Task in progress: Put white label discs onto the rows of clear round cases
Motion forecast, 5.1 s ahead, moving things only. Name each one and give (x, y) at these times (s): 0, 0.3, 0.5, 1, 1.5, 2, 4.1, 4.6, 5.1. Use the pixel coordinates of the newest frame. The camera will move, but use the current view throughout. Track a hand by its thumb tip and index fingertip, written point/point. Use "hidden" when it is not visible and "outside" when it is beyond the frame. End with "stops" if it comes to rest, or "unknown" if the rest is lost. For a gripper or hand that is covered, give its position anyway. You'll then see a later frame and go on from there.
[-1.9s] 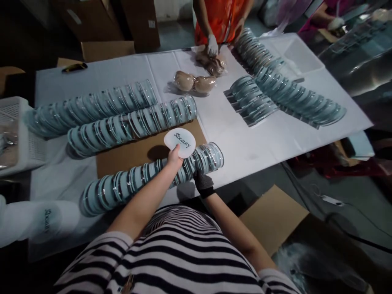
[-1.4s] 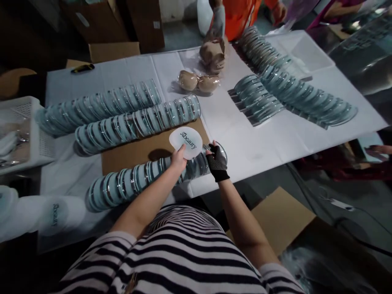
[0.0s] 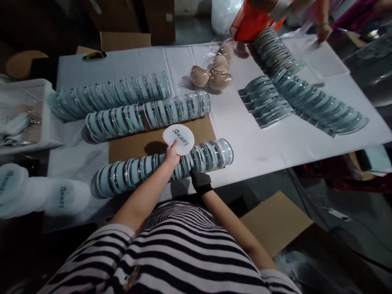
stack of white label discs: (179, 138) (181, 139) (176, 141) (168, 141) (171, 145) (171, 146) (147, 147) (142, 145) (143, 148)
white label disc: hidden hidden (183, 143) (190, 185) (185, 170) hidden hidden hidden hidden
white label disc: hidden hidden hidden hidden hidden hidden (156, 149) (169, 187) (160, 174)
left hand: (178, 140)/(176, 136) (179, 141)/(177, 138) (178, 145)/(177, 142) (164, 142)/(166, 138) (168, 146)/(169, 141) (169, 146)/(168, 143) (153, 153)/(153, 151) (141, 146)/(142, 142) (141, 147)/(141, 143)

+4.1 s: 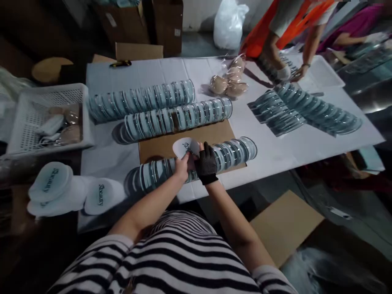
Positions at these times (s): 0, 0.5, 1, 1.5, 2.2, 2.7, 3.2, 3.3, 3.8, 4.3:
stack of white label discs: (183, 148) (175, 146) (175, 149) (175, 148) (167, 149) (162, 151) (161, 151) (161, 151) (179, 178) (170, 182)
white label disc: (192, 149) (205, 185) (192, 174) hidden hidden hidden hidden hidden hidden hidden
white label disc: hidden hidden hidden hidden (187, 149) (177, 176) hidden hidden hidden hidden
left hand: (188, 154)/(188, 152) (175, 147)/(174, 144) (175, 148)/(173, 145) (175, 148)/(172, 146) (171, 152)/(169, 149) (160, 153)/(160, 149) (159, 153)/(159, 149) (159, 152)/(159, 149) (162, 163)/(157, 158) (161, 168)/(159, 162)
right hand: (196, 158)/(199, 147) (213, 187)/(211, 180) (192, 180)/(195, 179) (188, 182)/(187, 181) (196, 157)/(196, 153) (178, 185)/(181, 181) (177, 182)/(177, 182) (177, 182)/(176, 183) (184, 185)/(187, 180) (169, 186)/(173, 184)

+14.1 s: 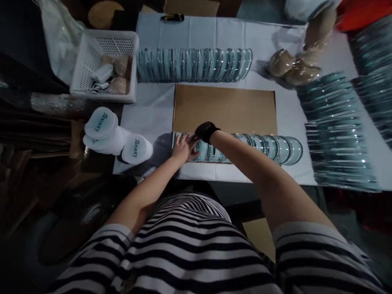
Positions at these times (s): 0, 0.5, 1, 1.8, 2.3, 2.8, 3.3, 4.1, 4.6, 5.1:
left hand: (199, 152)/(199, 139) (204, 154)/(205, 140) (210, 156)/(212, 141) (223, 155)/(226, 140) (224, 157)/(226, 141) (235, 158)/(237, 142) (248, 160)/(248, 140) (251, 160)/(252, 141) (259, 160)/(260, 144) (268, 160)/(268, 142)
right hand: (199, 139)/(199, 137) (209, 158)/(210, 157) (215, 147)/(214, 146) (226, 137)/(224, 134) (225, 170)/(224, 170) (239, 147)/(235, 145) (252, 151)/(249, 149) (252, 166)/(249, 166) (265, 149)/(261, 147) (276, 156)/(268, 156)

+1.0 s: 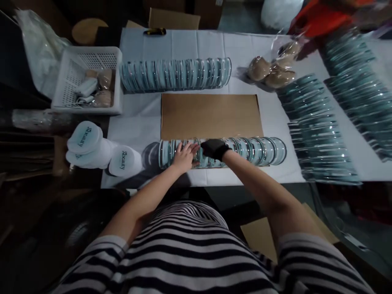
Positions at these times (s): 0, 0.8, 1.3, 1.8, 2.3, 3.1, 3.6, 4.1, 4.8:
left hand: (198, 161)/(199, 146) (211, 159)/(213, 144) (212, 161)/(213, 145) (223, 161)/(224, 145) (235, 162)/(234, 142) (238, 162)/(238, 143) (246, 162)/(246, 146) (255, 161)/(253, 144) (258, 159)/(257, 144)
right hand: (203, 152)/(202, 150) (213, 141)/(211, 138) (215, 173)/(215, 173) (226, 150)/(223, 148) (239, 153)/(236, 151) (240, 168)/(238, 167) (251, 150)/(247, 149) (262, 156)/(255, 156) unknown

